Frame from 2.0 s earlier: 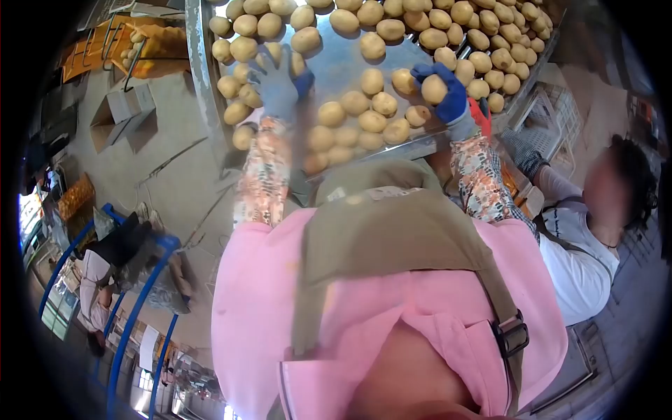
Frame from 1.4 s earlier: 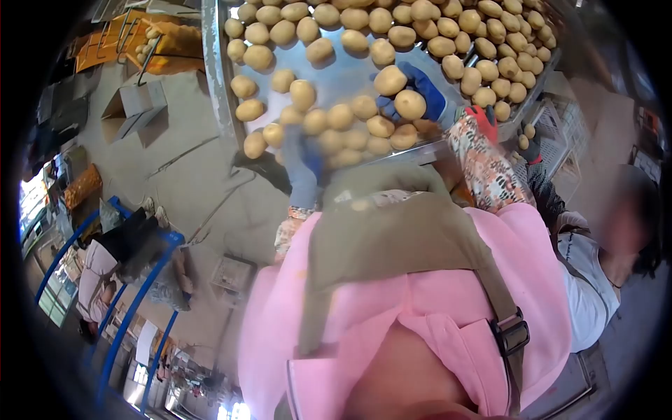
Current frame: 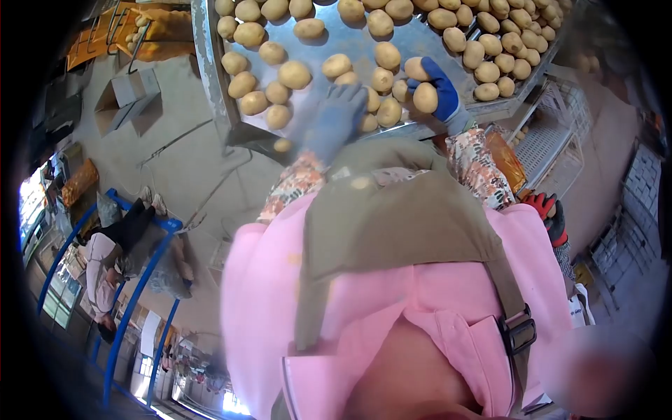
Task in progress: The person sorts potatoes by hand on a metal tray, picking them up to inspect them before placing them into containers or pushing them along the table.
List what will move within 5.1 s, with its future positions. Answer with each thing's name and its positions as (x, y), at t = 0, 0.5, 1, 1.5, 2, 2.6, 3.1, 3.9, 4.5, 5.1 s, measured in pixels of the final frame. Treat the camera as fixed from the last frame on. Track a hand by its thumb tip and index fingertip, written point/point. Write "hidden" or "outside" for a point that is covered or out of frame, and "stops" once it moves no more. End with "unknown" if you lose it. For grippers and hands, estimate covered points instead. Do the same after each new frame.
round yellow potato: (425, 98) (425, 110) (440, 131) (520, 131) hidden hidden hidden hidden hidden hidden
oval yellow potato: (418, 68) (428, 85) (443, 102) (528, 120) hidden hidden hidden hidden hidden hidden
yellow potato: hidden hidden (392, 116) (358, 114) hidden hidden hidden hidden hidden hidden
large blemished potato: hidden hidden hidden hidden (425, 96) (388, 96) (387, 71) (444, 137) (443, 150) (423, 140)
left hand: (362, 111)/(366, 95) (380, 105)/(382, 87) (404, 129)/(393, 102) (347, 100)/(357, 97) (327, 94)/(319, 83) (328, 129)/(294, 107) (331, 122)/(301, 99) (454, 165)/(459, 122) (459, 170)/(455, 131) (423, 136)/(428, 123)
right hand: (424, 72)/(412, 69) (446, 96)/(414, 80) (458, 108)/(439, 91) (538, 131)/(526, 109) (514, 104)/(506, 85) (384, 79)/(379, 66) (379, 76)/(371, 65) (459, 139)/(436, 105) (441, 158)/(437, 130) (404, 154)/(414, 109)

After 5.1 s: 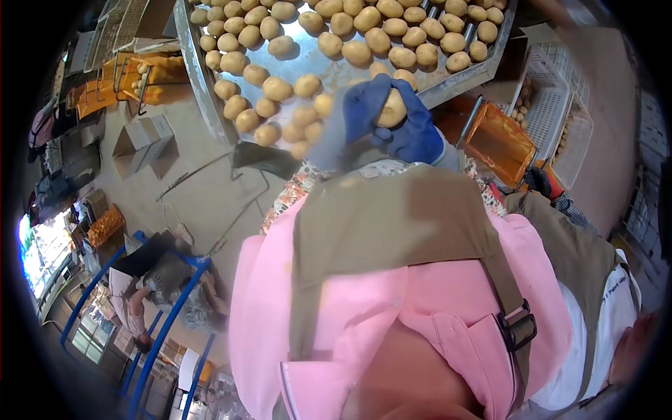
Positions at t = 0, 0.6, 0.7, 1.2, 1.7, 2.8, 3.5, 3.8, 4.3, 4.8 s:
large blemished potato: (392, 108) (396, 104) (423, 97) hidden hidden hidden hidden hidden hidden hidden
left hand: (386, 101)/(388, 88) (411, 128)/(401, 82) (389, 108)/(366, 75) (302, 111)/(289, 99) (320, 144)/(290, 123) (261, 70)/(234, 67) (320, 118)/(298, 98) (306, 132)/(278, 116) (318, 122)/(298, 102) (314, 136)/(296, 119)
right hand: (378, 127)/(379, 85) (395, 97)/(389, 84) (445, 92)/(420, 83) (478, 81)/(475, 67) (384, 76)/(375, 63) (326, 98)/(317, 91) (333, 114)/(324, 95) (377, 96)/(370, 84) (404, 87)/(400, 76) (379, 77)/(379, 69)

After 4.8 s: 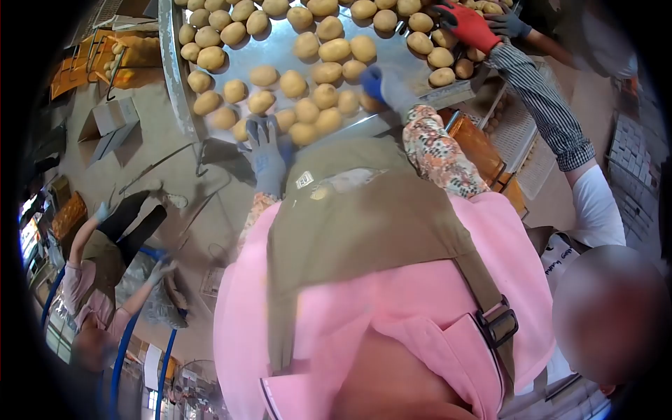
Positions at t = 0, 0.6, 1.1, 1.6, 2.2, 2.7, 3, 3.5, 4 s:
small yellow potato: (371, 101) (363, 71) (348, 108) (356, 116) (351, 116) (361, 118) (405, 124) hidden hidden
left hand: (287, 138)/(270, 119) (285, 125)/(277, 105) (344, 108)/(337, 90) (375, 127)/(371, 112) (368, 121)/(360, 93) (355, 123)/(359, 110) (341, 111)/(341, 92) (319, 125)/(328, 87) (291, 115)/(273, 92)
right hand: (362, 84)/(362, 76) (360, 82)/(368, 59) (347, 130)/(356, 93) (349, 133)/(352, 102) (348, 133)/(350, 99) (349, 133)/(347, 106) (401, 122)/(397, 120) (417, 96)/(411, 93) (398, 21)/(403, 10)

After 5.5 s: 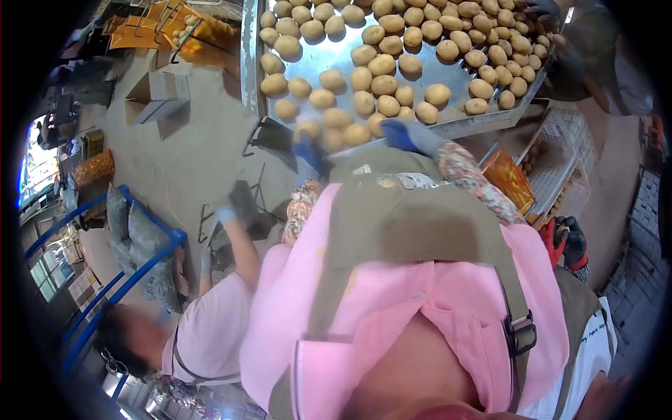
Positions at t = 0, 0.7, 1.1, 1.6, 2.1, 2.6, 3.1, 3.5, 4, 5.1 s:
large yellow potato: hidden hidden hidden hidden hidden hidden (364, 87) (380, 98) (402, 109) (400, 109)
left hand: (311, 133)/(311, 126) (355, 132)/(342, 105) (322, 144)/(293, 129) (329, 137)/(306, 120) (341, 38)/(314, 15) (371, 20)/(357, 1) (375, 91)/(362, 74) (362, 87)/(386, 87) (409, 120)/(405, 91) (399, 108)/(404, 97)
right hand: (393, 126)/(392, 123) (375, 116)/(368, 105) (424, 118)/(421, 104) (411, 109)/(405, 98) (368, 114)/(356, 93) (456, 33)/(459, 26) (377, 107)/(373, 89) (402, 113)/(404, 94) (401, 127)/(405, 101) (415, 100)/(404, 94)

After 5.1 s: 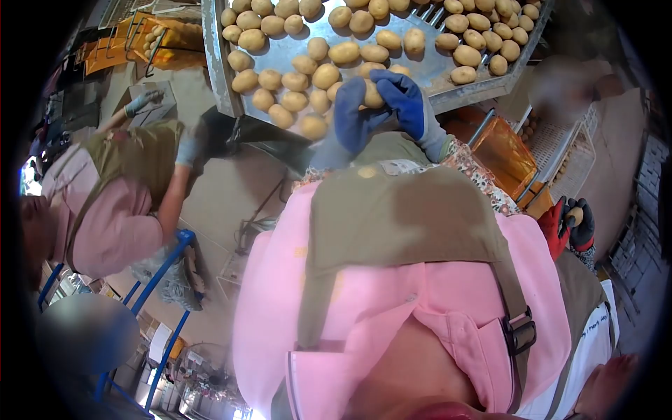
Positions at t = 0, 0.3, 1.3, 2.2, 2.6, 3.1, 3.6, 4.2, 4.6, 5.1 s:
large yellow potato: (373, 93) (371, 88) (383, 95) (329, 100) hidden hidden hidden hidden hidden hidden
left hand: (368, 94)/(376, 80) (388, 102)/(360, 70) (388, 112)/(359, 71) (313, 109)/(292, 97) (283, 117)/(270, 116) (278, 123)/(274, 114) (298, 94)/(281, 90) (298, 124)/(275, 115) (327, 114)/(319, 99) (343, 98)/(333, 87)
right hand: (388, 80)/(377, 75) (389, 89)/(373, 73) (383, 93)/(374, 82) (340, 107)/(337, 77) (359, 121)/(351, 109) (390, 99)/(381, 86) (396, 84)/(389, 72) (390, 89)/(380, 77) (377, 102)/(367, 92) (397, 106)/(392, 86)

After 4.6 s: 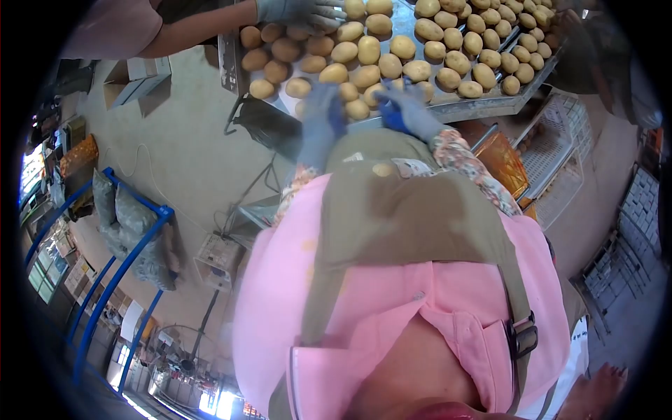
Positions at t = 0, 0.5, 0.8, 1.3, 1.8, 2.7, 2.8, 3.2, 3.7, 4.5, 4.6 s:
spotted yellow potato: hidden (399, 94) (377, 96) (396, 89) (394, 88) (424, 79) (448, 88) (495, 145) hidden hidden hidden
left hand: (340, 106)/(334, 88) (358, 91)/(348, 79) (354, 81)/(354, 75) (326, 122)/(314, 100) (337, 98)/(320, 78) (353, 64)/(338, 38) (377, 77)/(372, 51) (351, 114)/(338, 83) (354, 87)/(346, 63) (355, 101)/(324, 80) (354, 100)/(320, 80)
right hand: (391, 101)/(382, 89) (409, 107)/(406, 87) (384, 101)/(377, 76) (388, 108)/(383, 93) (384, 101)/(387, 70) (409, 86)/(413, 70) (430, 96)/(440, 79) (488, 135)/(489, 135) (376, 104)/(369, 93) (400, 19)/outside (403, 22)/(393, 1)

